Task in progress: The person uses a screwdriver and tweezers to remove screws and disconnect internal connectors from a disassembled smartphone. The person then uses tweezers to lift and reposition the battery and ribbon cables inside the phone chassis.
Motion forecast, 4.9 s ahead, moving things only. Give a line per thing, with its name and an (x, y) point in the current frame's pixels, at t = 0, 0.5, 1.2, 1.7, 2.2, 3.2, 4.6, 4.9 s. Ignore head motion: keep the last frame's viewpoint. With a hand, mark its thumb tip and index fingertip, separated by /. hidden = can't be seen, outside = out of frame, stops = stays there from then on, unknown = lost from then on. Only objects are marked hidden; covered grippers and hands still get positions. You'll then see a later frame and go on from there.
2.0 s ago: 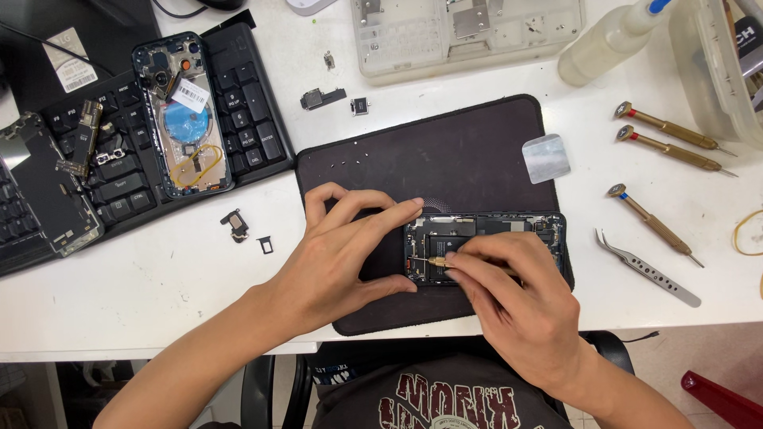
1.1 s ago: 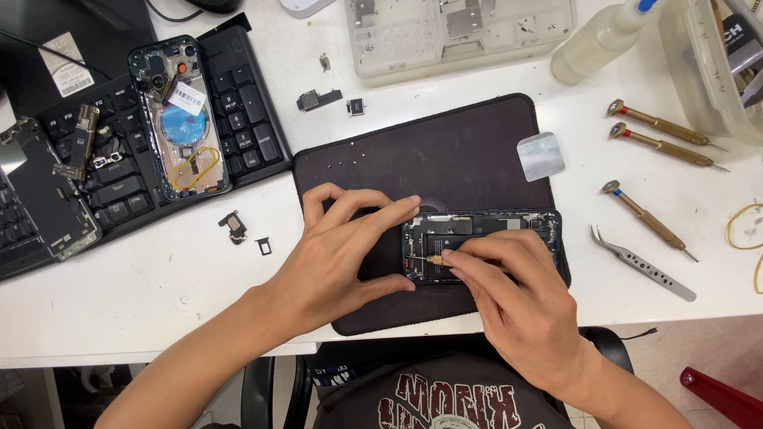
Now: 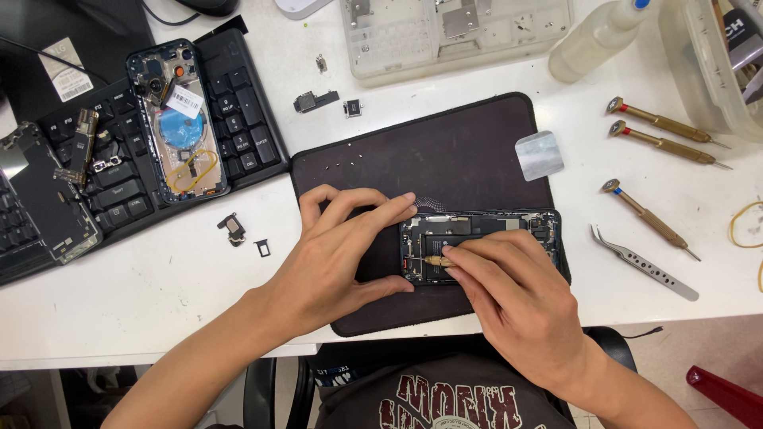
brass precision screwdriver: (461, 265) (461, 263) (461, 263) (461, 264) (462, 255) (463, 245) stops
right hand: (453, 272)/(451, 246) (462, 275)/(447, 250) (452, 274)/(450, 249) (461, 270)/(450, 256) (453, 260)/(456, 242) (450, 256)/(449, 230) (449, 259)/(449, 238) (452, 253)/(449, 235)

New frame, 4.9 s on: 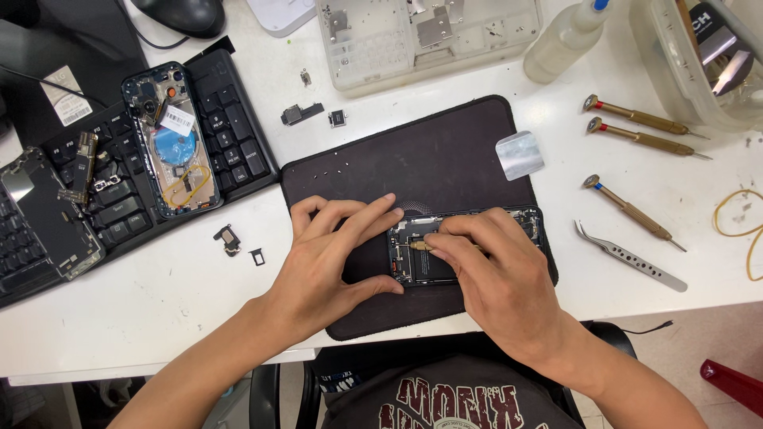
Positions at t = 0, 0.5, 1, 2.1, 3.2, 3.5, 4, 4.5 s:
open smartphone chassis with black battery: (466, 248) (465, 247) (464, 246) (465, 244) (465, 243) (468, 244) (461, 250) (448, 247)
brass precision screwdriver: (452, 247) (452, 246) (449, 245) (450, 243) (451, 243) (454, 243) (673, 227) (616, 217)
curved metal tweezers: (633, 260) (633, 260) (633, 260) (633, 260) (633, 260) (633, 260) (633, 260) (624, 239)
left hand: (400, 296)/(390, 195) (400, 298)/(384, 192) (400, 296)/(383, 190) (401, 296)/(384, 190) (402, 295)/(385, 186) (403, 294)/(388, 184) (398, 300)/(399, 198) (395, 302)/(371, 211)
right hand: (438, 253)/(433, 236) (432, 255)/(434, 234) (438, 251)/(431, 232) (435, 253)/(432, 230) (430, 265)/(429, 233) (443, 255)/(434, 228) (647, 220)/(667, 215) (622, 252)/(621, 230)

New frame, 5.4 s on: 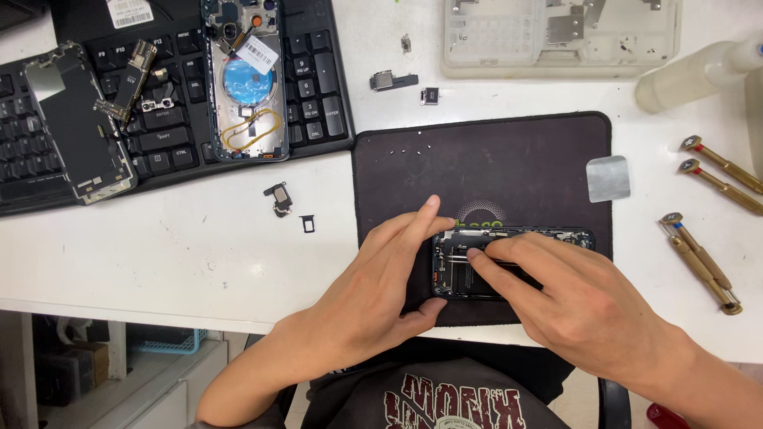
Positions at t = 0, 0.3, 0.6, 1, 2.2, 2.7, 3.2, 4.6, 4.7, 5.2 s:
right hand: (516, 284)/(481, 254) (522, 284)/(481, 255) (509, 291)/(479, 255) (505, 291)/(475, 257) (500, 289)/(473, 253) stops

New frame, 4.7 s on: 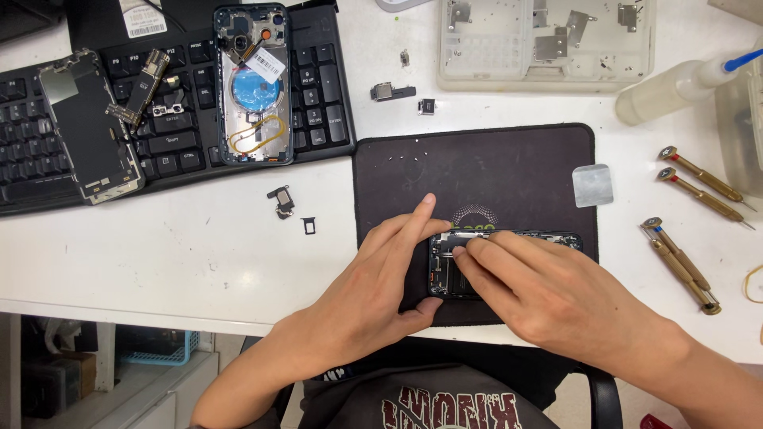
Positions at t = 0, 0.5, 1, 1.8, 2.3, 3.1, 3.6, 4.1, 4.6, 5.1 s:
open smartphone chassis with black battery: (505, 265) (505, 264) (506, 263) (505, 264) (506, 266) (506, 266) (510, 266) (504, 262) (544, 228) (491, 190)
curved metal tweezers: (490, 261) (492, 261) (493, 261) (491, 263) (487, 268) (490, 267) (694, 265) outside (758, 270) (758, 270)
left hand: (436, 307)/(428, 196) (438, 306)/(429, 195) (436, 307)/(428, 196) (436, 308)/(428, 195) (438, 309)/(429, 195) (438, 309)/(428, 194) (445, 314)/(452, 211) (470, 313)/(492, 222) (553, 278)/(530, 202) (505, 236)/(515, 174)
right hand: (495, 281)/(467, 250) (495, 282)/(470, 250) (498, 282)/(471, 251) (496, 285)/(469, 251) (501, 298)/(472, 257) (493, 284)/(468, 251) (684, 278)/(692, 255) (742, 264)/(746, 253) (698, 281)/(713, 263) (680, 275)/(700, 263)

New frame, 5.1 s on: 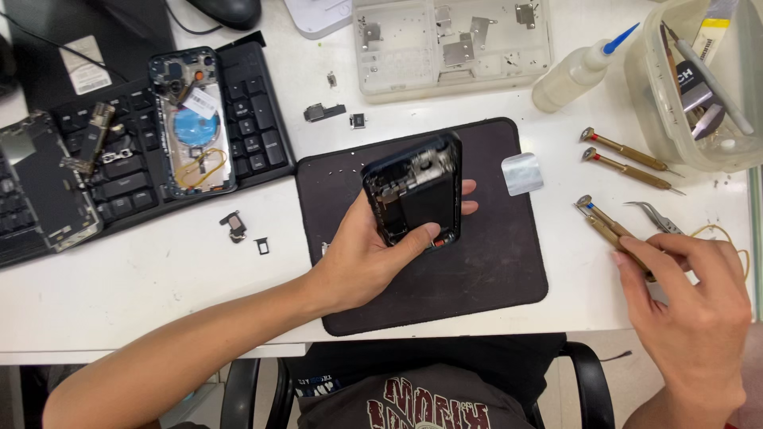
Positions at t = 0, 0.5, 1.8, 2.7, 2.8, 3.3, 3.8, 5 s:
open smartphone chassis with black battery: (415, 193) (416, 215) (399, 202) stops
brass precision screwdriver: (614, 240) (609, 247) (453, 240) (448, 245) (447, 245) hidden hidden (456, 241)
left hand: (431, 233)/(437, 176) (349, 231)/(469, 189) (315, 176)/(461, 195) (320, 176)/(464, 189) (322, 176)/(465, 189) (323, 178)/(467, 182) (327, 175)/(468, 182) (325, 171)/(468, 181)
right hand: (617, 254)/(629, 240) (606, 255)/(616, 236) (442, 264)/(445, 207) (434, 268)/(439, 220) (431, 269)/(435, 221) (428, 247)/(418, 221) (428, 250)/(415, 228) (450, 256)/(457, 204)

